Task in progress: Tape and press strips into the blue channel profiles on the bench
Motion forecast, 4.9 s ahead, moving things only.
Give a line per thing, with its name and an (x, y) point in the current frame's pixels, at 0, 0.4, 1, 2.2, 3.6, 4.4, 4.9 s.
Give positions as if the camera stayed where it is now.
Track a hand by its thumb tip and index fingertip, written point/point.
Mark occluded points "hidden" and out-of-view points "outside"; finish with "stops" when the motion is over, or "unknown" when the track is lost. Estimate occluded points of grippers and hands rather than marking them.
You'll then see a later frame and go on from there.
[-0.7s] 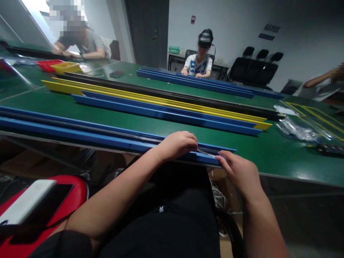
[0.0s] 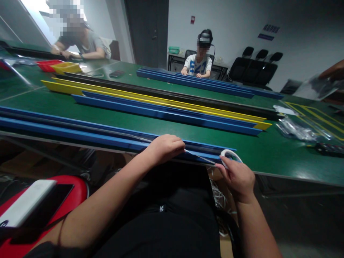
white tape roll: (231, 157) (231, 158) (233, 158) (248, 153) (238, 153) (237, 152) (238, 150)
left hand: (184, 151)/(182, 150) (183, 154)/(180, 151) (183, 154)/(179, 152) (183, 152)/(179, 150) (168, 149)/(164, 146) (157, 144)/(155, 143) (174, 155)/(175, 149)
right hand: (217, 166)/(219, 158) (215, 167)/(220, 158) (215, 170)/(222, 158) (228, 168)/(226, 163) (229, 166)/(231, 170) (228, 164)/(229, 168) (228, 162)/(229, 165)

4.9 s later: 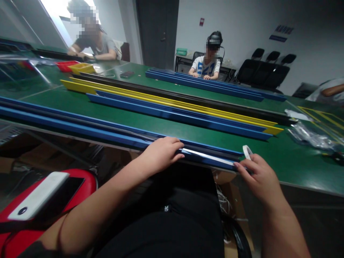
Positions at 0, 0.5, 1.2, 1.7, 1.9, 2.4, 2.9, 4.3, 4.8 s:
white tape roll: (248, 154) (256, 151) (255, 152) (253, 153) (253, 154) (251, 154) (249, 156) (239, 155) (238, 154)
left hand: (182, 156)/(183, 149) (168, 154)/(168, 146) (154, 148)/(149, 140) (157, 149)/(154, 142) (160, 150)/(157, 144) (169, 149)/(168, 146) (171, 146)/(169, 147) (170, 143)/(169, 146) (172, 142)/(169, 144)
right hand: (236, 166)/(238, 169) (240, 163)/(241, 165) (240, 165)/(241, 167) (239, 166)/(240, 168) (239, 166)/(240, 168) (238, 167)/(240, 169) (235, 171)/(240, 171) (240, 160)/(236, 157) (239, 159)/(235, 159)

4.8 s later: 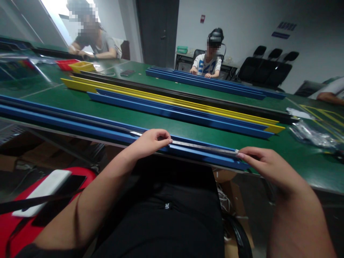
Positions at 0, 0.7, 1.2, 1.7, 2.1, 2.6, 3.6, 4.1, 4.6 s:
white tape roll: (239, 153) (239, 154) (239, 154) (244, 154) (251, 154) (250, 161) (246, 165) (254, 159) (234, 160)
left hand: (172, 141)/(170, 143) (169, 144)/(170, 145) (168, 144)/(169, 144) (175, 144)/(173, 143) (182, 146)/(179, 145) (214, 153)/(210, 150) (204, 144)/(200, 144) (208, 149)/(207, 145) (216, 157)/(221, 149)
right hand: (240, 157)/(236, 157) (239, 160)/(237, 157) (239, 161)/(237, 158) (242, 156)/(238, 153) (246, 157)/(242, 151) (242, 165)/(237, 155) (242, 165)/(238, 152) (262, 158)/(264, 156) (249, 159)/(251, 159)

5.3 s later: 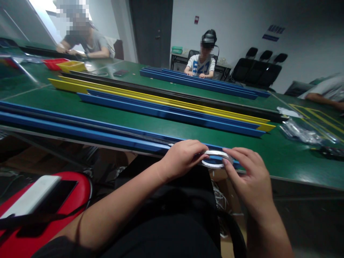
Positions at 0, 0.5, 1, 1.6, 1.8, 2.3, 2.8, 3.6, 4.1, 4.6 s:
white tape roll: (216, 159) (218, 162) (211, 165) (203, 167) (202, 168) (204, 169) (205, 168) (209, 159) stops
left hand: (209, 157)/(207, 155) (211, 160)/(209, 157) (210, 163)/(209, 159) (204, 162)/(202, 161) (204, 164)/(202, 162) (201, 167)/(201, 161) (192, 163)/(201, 160) (165, 146)/(170, 143) (170, 146)/(172, 144) (173, 145)/(174, 143)
right hand: (226, 162)/(224, 152) (230, 167)/(228, 164) (222, 167)/(221, 165) (212, 170)/(209, 161) (213, 173)/(206, 161) (217, 174)/(210, 164) (218, 173)/(208, 163) (220, 162)/(212, 155) stops

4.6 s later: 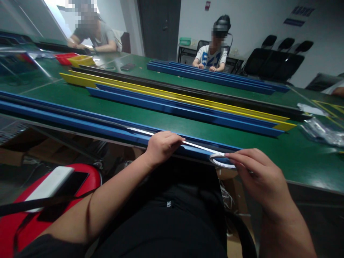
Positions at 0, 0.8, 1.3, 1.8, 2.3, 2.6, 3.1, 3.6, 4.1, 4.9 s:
white tape roll: (224, 161) (224, 161) (226, 161) (261, 151) (271, 145) (249, 145) (247, 150) (262, 152) stops
long blue channel profile with black strip: (123, 133) (123, 133) (122, 132) (148, 138) (155, 139) stops
left hand: (182, 143)/(183, 141) (180, 149)/(183, 140) (165, 147)/(161, 130) (197, 158)/(188, 140) (204, 149)/(201, 144) (200, 146)/(201, 144) (199, 145)/(201, 144) (198, 144)/(199, 145) (201, 146)/(201, 145) (213, 146)/(215, 146)
right hand: (236, 163)/(226, 156) (235, 163)/(226, 157) (234, 160)/(228, 149) (276, 156)/(273, 142) (281, 148)/(287, 128) (252, 146)/(249, 135) (242, 154)/(233, 145) (226, 155)/(223, 154) (224, 154)/(225, 156) (230, 144)/(229, 144)

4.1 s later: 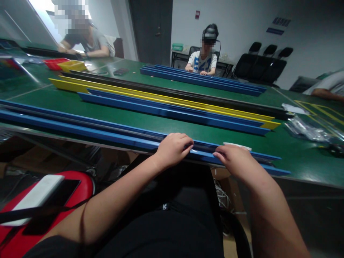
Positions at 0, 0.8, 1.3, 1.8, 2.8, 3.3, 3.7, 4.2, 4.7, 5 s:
left hand: (192, 146)/(192, 145) (204, 145)/(206, 145) (204, 146)/(205, 144) (204, 143)/(204, 143) (204, 145)/(203, 146) stops
right hand: (215, 153)/(217, 155) (218, 143)/(218, 143) (210, 145)/(208, 144) (210, 144)/(208, 142) (208, 145)/(204, 145) stops

